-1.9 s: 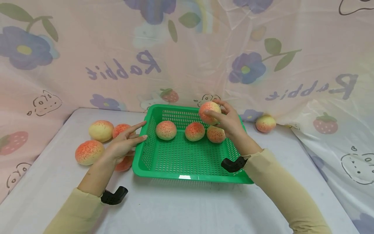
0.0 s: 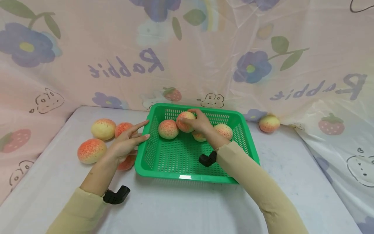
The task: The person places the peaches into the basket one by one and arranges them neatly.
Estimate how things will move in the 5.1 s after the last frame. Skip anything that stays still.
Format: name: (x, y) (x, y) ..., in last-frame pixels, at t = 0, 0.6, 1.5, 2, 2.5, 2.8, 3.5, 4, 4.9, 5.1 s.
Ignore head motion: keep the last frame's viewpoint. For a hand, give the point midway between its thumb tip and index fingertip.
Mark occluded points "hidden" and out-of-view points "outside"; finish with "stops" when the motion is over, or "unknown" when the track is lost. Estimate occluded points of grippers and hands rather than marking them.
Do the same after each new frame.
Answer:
right hand: (185, 114) (188, 117) (210, 116) (233, 116) (253, 116) (261, 117) (272, 118) (276, 119) (273, 121) (273, 122)

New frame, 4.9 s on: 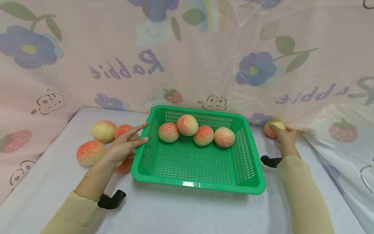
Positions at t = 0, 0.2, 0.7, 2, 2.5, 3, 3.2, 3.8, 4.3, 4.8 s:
pale yellow peach: (273, 129) (274, 129) (274, 133) (267, 125) (257, 120) (237, 119) (231, 120) (214, 127) (207, 139) (198, 156)
right hand: (278, 125) (278, 126) (280, 128) (273, 118) (260, 114) (242, 113) (235, 115) (218, 122) (211, 135) (203, 152)

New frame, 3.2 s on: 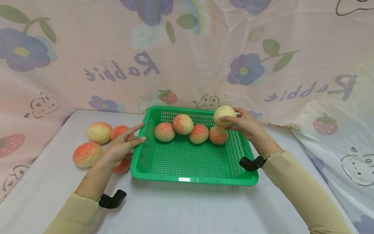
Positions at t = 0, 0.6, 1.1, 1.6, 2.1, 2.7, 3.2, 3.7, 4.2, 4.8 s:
pale yellow peach: (225, 117) (210, 124) (204, 135) (197, 150) (187, 157) (175, 160) (168, 151) stops
right hand: (228, 113) (212, 121) (206, 133) (199, 149) (189, 156) (177, 160) (179, 155) (182, 150) (193, 141) (225, 134)

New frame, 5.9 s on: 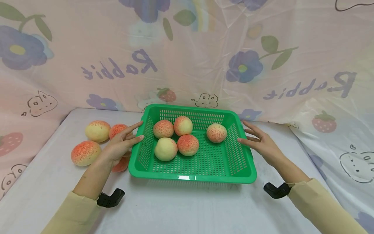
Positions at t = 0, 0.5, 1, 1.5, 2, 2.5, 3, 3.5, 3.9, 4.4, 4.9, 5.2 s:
pink-red peach: (119, 163) (119, 163) (119, 163) (119, 163) (119, 163) (118, 159) (118, 159) (115, 155) (114, 144) (126, 131) (148, 118) (159, 113)
left hand: (143, 129) (143, 129) (143, 129) (130, 133) (122, 147) (121, 154) (121, 155) (117, 150) (116, 140) (127, 124) (151, 111) (162, 107)

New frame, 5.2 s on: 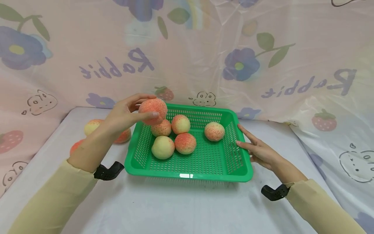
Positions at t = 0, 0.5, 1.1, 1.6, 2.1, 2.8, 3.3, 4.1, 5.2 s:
pink-red peach: (153, 111) (170, 103) (188, 110) (200, 120) (203, 130) (211, 149) stops
left hand: (158, 106) (176, 97) (194, 104) (206, 114) (211, 126) (219, 146) (219, 131) (195, 111) (154, 116)

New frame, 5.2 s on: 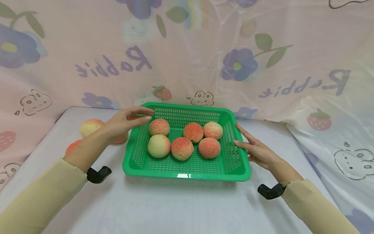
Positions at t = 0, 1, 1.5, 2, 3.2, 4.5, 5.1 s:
red and yellow speckled peach: (119, 136) (119, 136) (118, 133) (118, 136) (118, 123) (154, 122) (173, 130)
left hand: (152, 116) (124, 114) (122, 124) (122, 129) (118, 113) (156, 116) (176, 127)

